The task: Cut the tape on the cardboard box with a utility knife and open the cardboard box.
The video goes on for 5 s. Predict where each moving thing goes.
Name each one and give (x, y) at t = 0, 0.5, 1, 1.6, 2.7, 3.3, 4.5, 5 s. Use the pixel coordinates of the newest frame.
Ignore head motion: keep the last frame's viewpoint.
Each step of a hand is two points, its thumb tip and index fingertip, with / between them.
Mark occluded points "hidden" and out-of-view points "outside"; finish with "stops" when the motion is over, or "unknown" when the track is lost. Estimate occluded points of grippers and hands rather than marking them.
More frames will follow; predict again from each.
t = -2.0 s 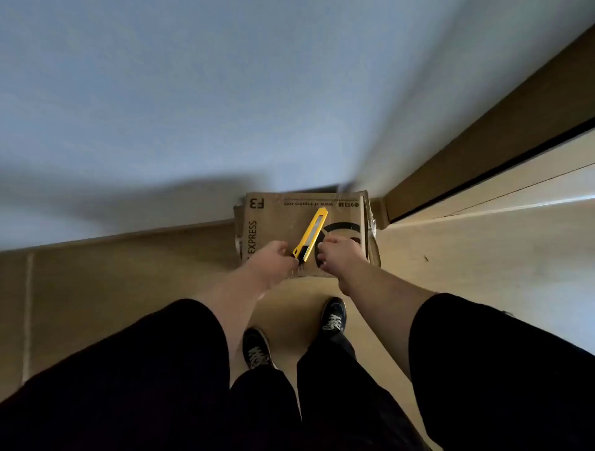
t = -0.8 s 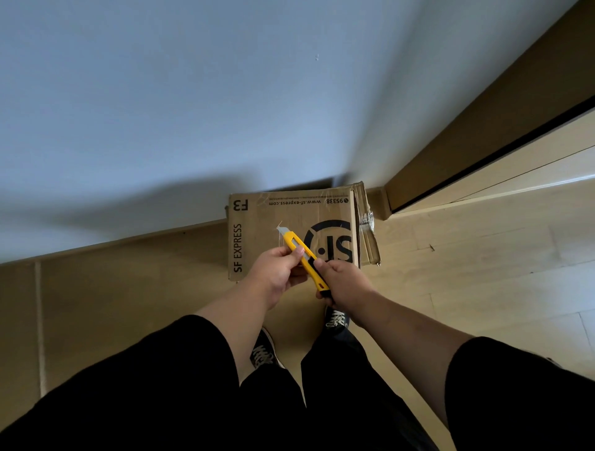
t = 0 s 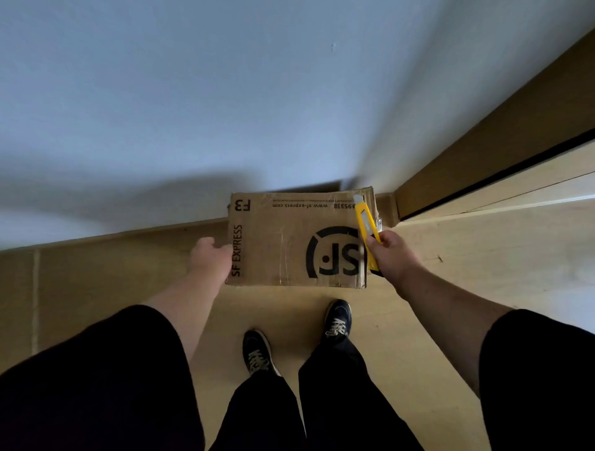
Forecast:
yellow utility knife: (368, 232) (349, 232) (366, 223) (344, 198) (367, 281) (365, 261) (368, 270) (367, 296)
SF Express cardboard box: (296, 239) (296, 236) (282, 266) (290, 255) (304, 267) (309, 269) (303, 269) (296, 271)
left hand: (226, 246)/(210, 237) (236, 238)/(230, 253) (232, 245)/(225, 234) (234, 209)/(237, 221) (330, 258)/(338, 228) (330, 260)/(339, 229) (329, 253)/(337, 223) (330, 249)/(337, 219)
right hand: (366, 235)/(366, 244) (348, 236)/(343, 238) (366, 226)/(356, 234) (344, 199)/(338, 208) (365, 278)/(368, 255) (366, 258)/(369, 234) (365, 267)/(364, 241) (364, 292)/(360, 276)

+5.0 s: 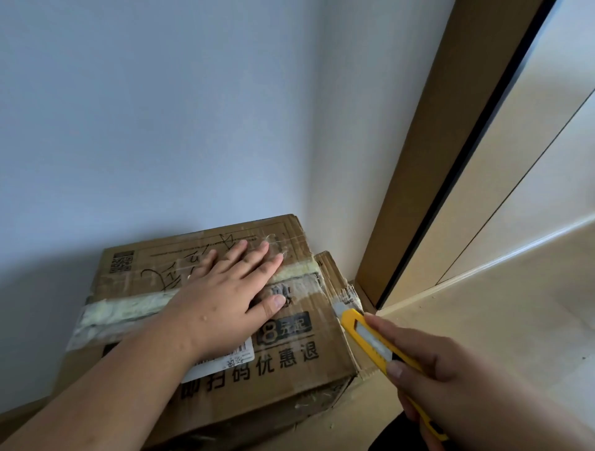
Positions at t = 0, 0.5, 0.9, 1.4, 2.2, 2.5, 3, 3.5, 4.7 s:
yellow utility knife: (386, 360) (252, 355) (115, 349) (45, 348) (50, 352) (70, 375) (34, 419) (115, 314) (139, 310)
SF Express cardboard box: (212, 324) (164, 348) (94, 372) (90, 370) (122, 356) (117, 362) (143, 354) (135, 357) (143, 353)
left hand: (284, 291)/(285, 245) (188, 288)/(200, 257) (56, 310)/(76, 278) (86, 263)/(109, 239) (106, 263)/(126, 253) (102, 263)/(120, 253) (110, 261)/(119, 255) (106, 264)/(114, 255) (108, 267)/(118, 248)

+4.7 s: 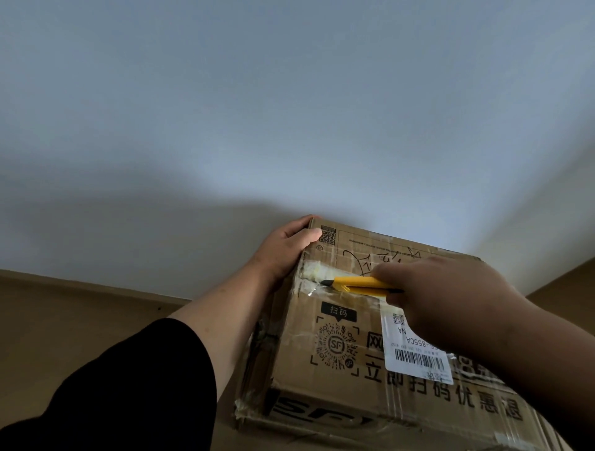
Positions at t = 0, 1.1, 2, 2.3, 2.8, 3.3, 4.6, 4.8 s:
yellow utility knife: (365, 286) (426, 299) (517, 329) (567, 341) outside (593, 362) (487, 387) (483, 384)
SF Express cardboard box: (395, 330) (431, 348) (441, 355) (440, 360) (450, 363) (464, 367) (484, 368) (483, 368)
left hand: (318, 232)/(330, 221) (357, 245)/(369, 209) (394, 284)/(384, 245) (393, 284)/(384, 244) (401, 288)/(385, 245) stops
right hand: (388, 286)/(373, 276) (436, 302)/(424, 292) (533, 329)/(510, 321) (587, 336)/(559, 332) outside/(593, 347) (585, 366)/outside (485, 392)/(483, 403) (489, 393)/(484, 401)

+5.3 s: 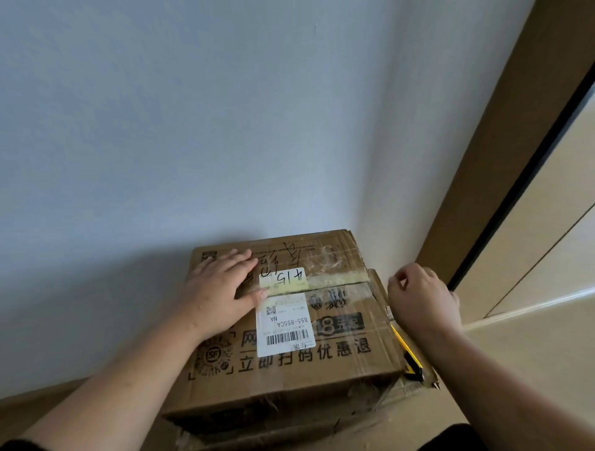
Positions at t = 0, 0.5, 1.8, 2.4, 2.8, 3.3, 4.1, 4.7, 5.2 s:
SF Express cardboard box: (281, 325) (277, 328) (265, 331) (251, 338) (247, 341) (264, 365) (293, 382) (296, 378) (290, 379)
left hand: (269, 292)/(258, 252) (270, 293)/(257, 255) (252, 253)/(245, 254) (198, 222)/(205, 211) (203, 207)/(201, 188) (241, 249)/(218, 203) (257, 280)/(234, 274) (274, 304)/(274, 262) (273, 300)/(263, 300)
right hand: (395, 277)/(392, 282) (286, 317)/(300, 291) (275, 302)/(301, 289) (303, 326)/(307, 313) (334, 435)/(346, 425) outside outside outside/(317, 403) outside/(343, 409)

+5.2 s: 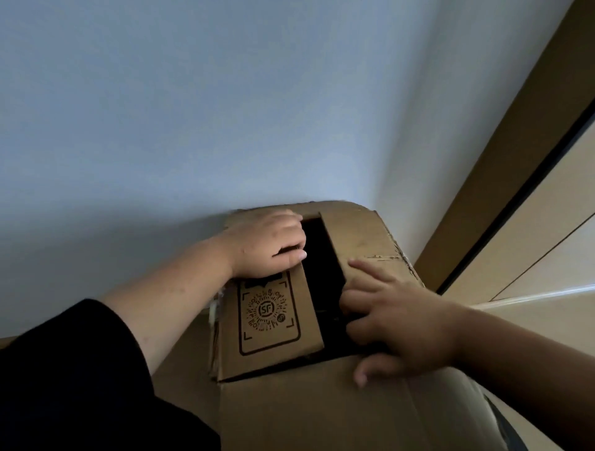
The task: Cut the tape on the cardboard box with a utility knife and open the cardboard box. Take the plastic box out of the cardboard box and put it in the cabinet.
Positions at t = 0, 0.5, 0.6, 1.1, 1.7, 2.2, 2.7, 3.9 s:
SF Express cardboard box: (321, 312) (317, 322) (320, 316) (321, 323) (318, 311) (319, 320) (330, 298) (330, 298)
clear plastic box: hidden (341, 342) (341, 342) (341, 342) (341, 342) (341, 342) (334, 350) (321, 267)
left hand: (306, 251)/(294, 253) (221, 269)/(222, 238) (232, 286)/(226, 248) (236, 298)/(233, 247) (218, 274)/(240, 245) (261, 294)/(267, 244) (320, 342)/(307, 321) (298, 308)/(303, 288)
right hand: (347, 374)/(363, 342) (462, 288)/(442, 267) (458, 301)/(425, 266) (406, 310)/(392, 246) (404, 292)/(379, 239) (393, 300)/(380, 242) (349, 330)/(349, 319) (340, 306)/(326, 279)

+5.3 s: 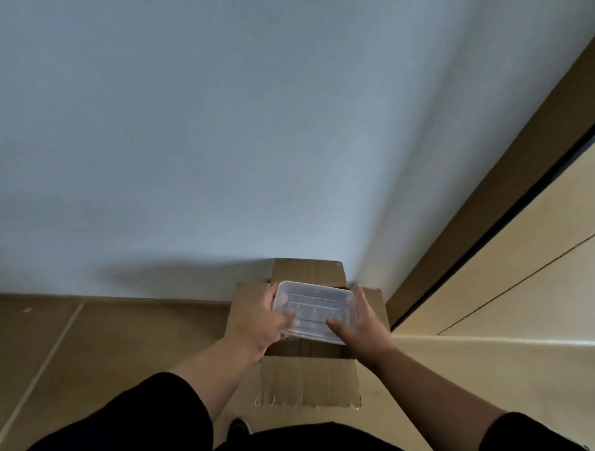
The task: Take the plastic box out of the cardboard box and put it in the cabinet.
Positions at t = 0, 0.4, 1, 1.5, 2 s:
clear plastic box: (313, 312) (222, 408) outside outside outside
left hand: (304, 313)/(289, 286) (224, 388)/(207, 365) outside outside outside
right hand: (322, 319)/(353, 281) (249, 373)/(265, 315) outside outside outside

